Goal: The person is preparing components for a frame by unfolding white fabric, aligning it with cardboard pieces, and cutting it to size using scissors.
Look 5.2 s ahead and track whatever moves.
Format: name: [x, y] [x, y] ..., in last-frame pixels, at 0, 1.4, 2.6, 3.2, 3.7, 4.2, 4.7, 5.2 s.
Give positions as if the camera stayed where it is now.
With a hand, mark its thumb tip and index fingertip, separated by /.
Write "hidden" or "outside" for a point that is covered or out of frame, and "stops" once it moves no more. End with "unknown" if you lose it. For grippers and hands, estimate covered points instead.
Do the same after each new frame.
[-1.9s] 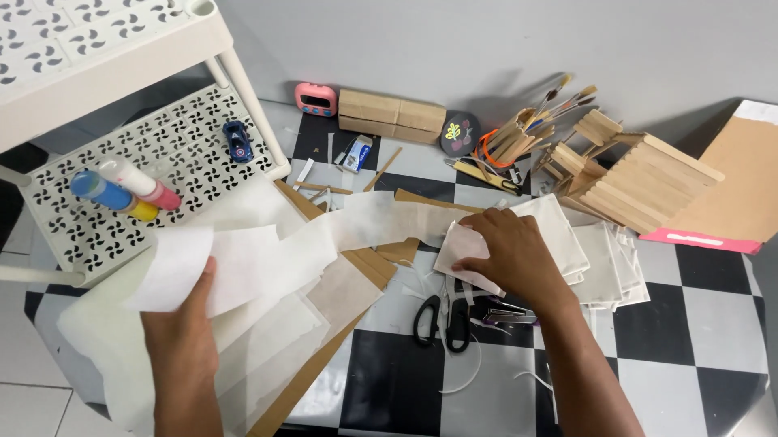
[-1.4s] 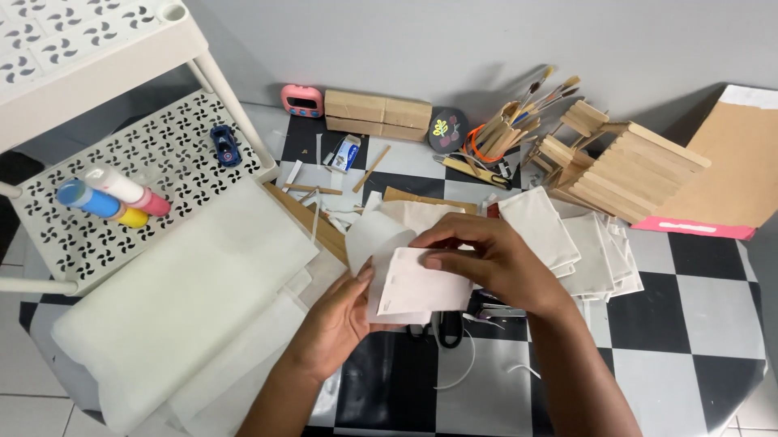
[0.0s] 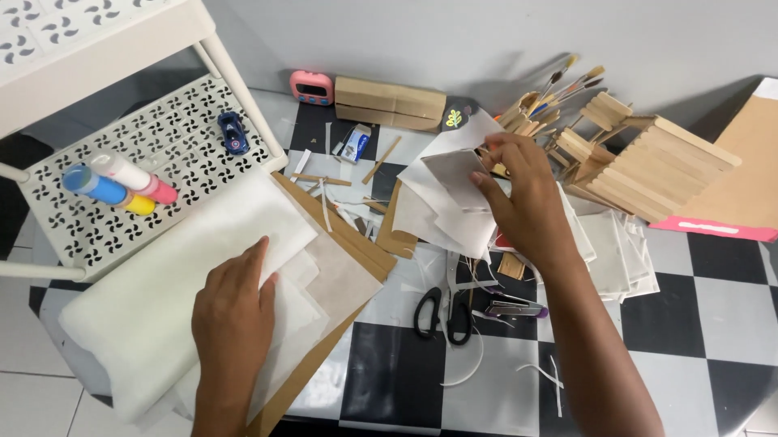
jagged white fabric offcut: [440, 209] [442, 186] stops
small cardboard rectangle with red stripe and white back: [461, 180] [425, 254] stops
long white fabric strip: [182, 297] [224, 300] [230, 324] [304, 312] [283, 319] [321, 313] [329, 312] [374, 323]
large folded white fabric sheet: [188, 277] [192, 291] [180, 249] [263, 261] [242, 268] [256, 280] [251, 279] [246, 244]
left hand: [270, 278]/[262, 241] [250, 279]/[253, 273] [36, 297]/outside [148, 290]/[122, 278] [128, 307]/[96, 287] [195, 282]/[174, 246] [183, 279]/[152, 244] [363, 281]/[361, 250]
right hand: [478, 175]/[489, 175] [330, 266]/[323, 258] [390, 240]/[391, 238] [465, 211]/[466, 196] [406, 233]/[426, 214] [424, 222]/[436, 228] [452, 210]/[449, 212] [495, 236]/[494, 234]

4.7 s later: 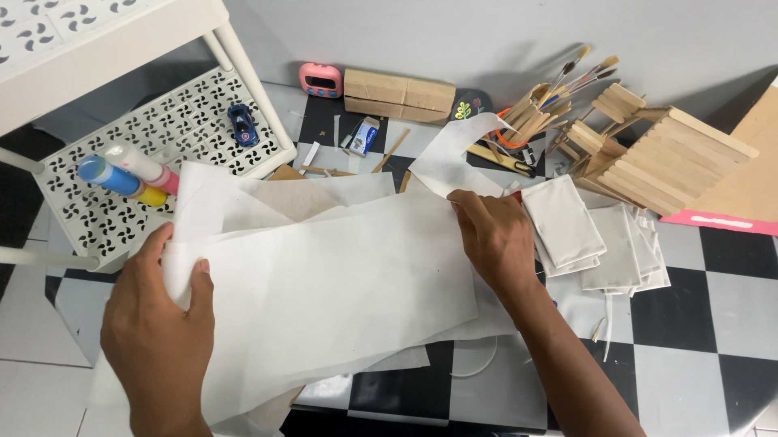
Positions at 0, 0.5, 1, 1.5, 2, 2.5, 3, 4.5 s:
long white fabric strip: [340, 297] [385, 305] [449, 328] [449, 311] [481, 333] [639, 335] [633, 322] [328, 265]
large folded white fabric sheet: [261, 267] [256, 232] [256, 232] [256, 232] [256, 232] [262, 286] [212, 273] [126, 263]
left hand: [195, 266]/[165, 231] [372, 271]/[371, 239] [266, 284]/[254, 276] [226, 283]/[214, 283] [408, 359]/[433, 302] [401, 354]/[404, 285] [225, 307]/[194, 295] [297, 283]/[261, 252]
right hand: [462, 200]/[458, 202] [505, 226]/[504, 224] [744, 220]/[744, 214] [714, 232]/[712, 232] [456, 320]/[464, 311] [749, 271]/[771, 278] [767, 271]/[755, 275] [547, 260]/[503, 243]

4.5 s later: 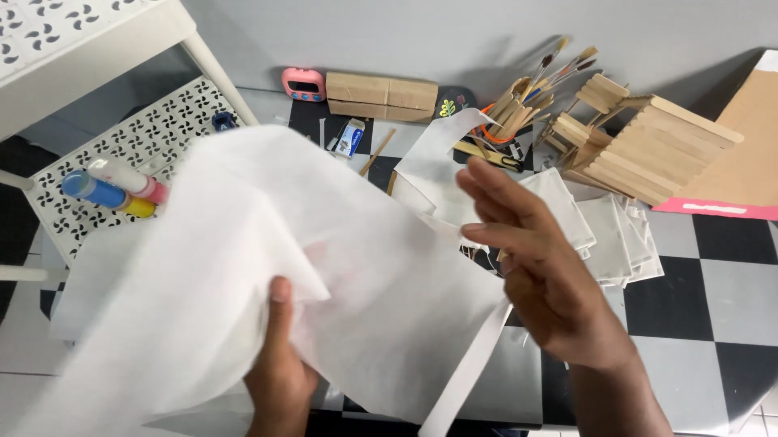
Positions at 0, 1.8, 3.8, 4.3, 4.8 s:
long white fabric strip: [310, 267] [327, 309] [456, 283] [567, 296] [597, 284]
left hand: [276, 286]/[243, 257] [80, 379]/[44, 357] [206, 300]/[173, 274] [328, 338]/[330, 302] [374, 330]/[384, 300]
right hand: [516, 253]/[468, 237] [504, 249]/[499, 233] unknown

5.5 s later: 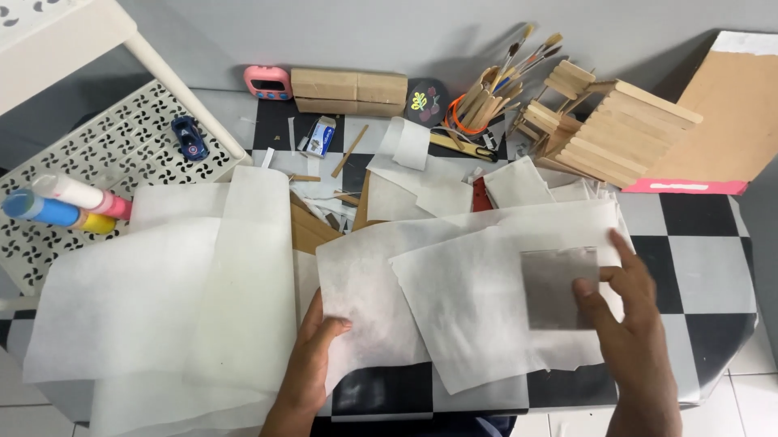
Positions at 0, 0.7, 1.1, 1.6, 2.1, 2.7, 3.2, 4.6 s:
small cardboard rectangle with red stripe and white back: [560, 289] [679, 275] [412, 331] [417, 318] [389, 319] [396, 324] [395, 313] [387, 309]
long white fabric strip: [486, 291] [512, 291] [519, 288] [512, 291] [512, 295] [540, 295] [543, 302] [537, 316]
left hand: [346, 321]/[356, 282] [378, 312]/[379, 267] [373, 309]/[384, 269] [359, 315]/[360, 270] [370, 320]/[372, 276] [376, 334]/[377, 314] [365, 318]/[380, 306] [376, 302]/[385, 287]
right hand: [577, 287]/[578, 261] [697, 282]/[702, 276] [438, 333]/[443, 288] [434, 335]/[442, 319] [429, 322]/[414, 326] [417, 303]/[411, 265] [413, 301]/[420, 274] [405, 296]/[404, 258]

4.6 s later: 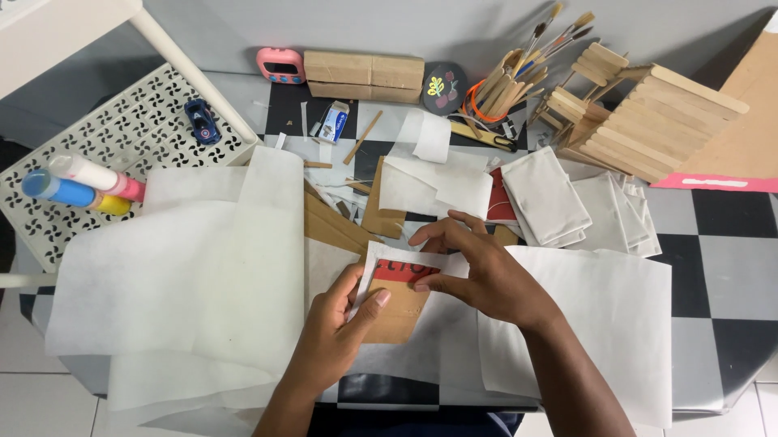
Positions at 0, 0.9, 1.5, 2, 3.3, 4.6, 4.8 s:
small cardboard rectangle with red stripe and white back: [396, 301] [394, 303] [395, 301] [391, 302] [386, 301] [391, 291] [396, 284]
long white fabric strip: [553, 316] [550, 320] [557, 319] [555, 322] [547, 323] [528, 324] [525, 318]
left hand: [385, 293]/[395, 278] [384, 295]/[389, 283] [384, 290]/[387, 266] [382, 286]/[389, 261] [378, 286]/[383, 253] [382, 281]/[387, 250] [388, 272]/[387, 245]
right hand: [415, 289]/[415, 249] [414, 282]/[409, 256] [417, 259]/[412, 258] [431, 258]/[415, 260] [419, 262]/[410, 262] [418, 258]/[414, 257] [423, 248]/[415, 249]

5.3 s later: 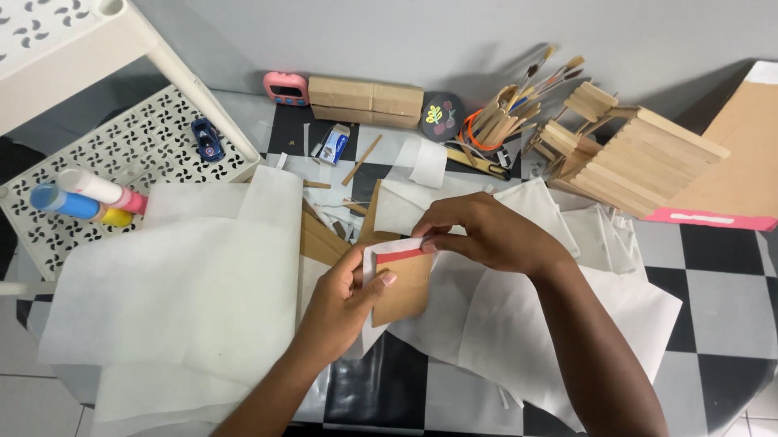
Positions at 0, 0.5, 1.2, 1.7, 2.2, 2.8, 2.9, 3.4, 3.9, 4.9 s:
small cardboard rectangle with red stripe and white back: [401, 284] [409, 255] [392, 255] [394, 263] [391, 271] [388, 266] [387, 269] [384, 259] [371, 236] [317, 235]
long white fabric strip: [517, 322] [528, 308] [496, 299] [498, 307] [499, 320] [500, 322] [499, 321] [497, 324] [451, 242] [454, 205]
left hand: [391, 273]/[392, 249] [396, 248]/[398, 230] [377, 244]/[381, 227] [384, 240]/[386, 243] [381, 233]/[390, 239] [380, 233]/[388, 237] [377, 231]/[387, 237] [379, 233]/[385, 230] [351, 276]/[394, 268] [320, 289]/[329, 291]
right hand: [426, 244]/[414, 239] [437, 231]/[423, 223] [417, 219]/[400, 212] [420, 227]/[399, 225] [421, 243]/[410, 225] [421, 246]/[417, 238] [421, 247]/[417, 239] [426, 244]/[423, 238] [404, 267]/[408, 280] [681, 230]/[669, 209]

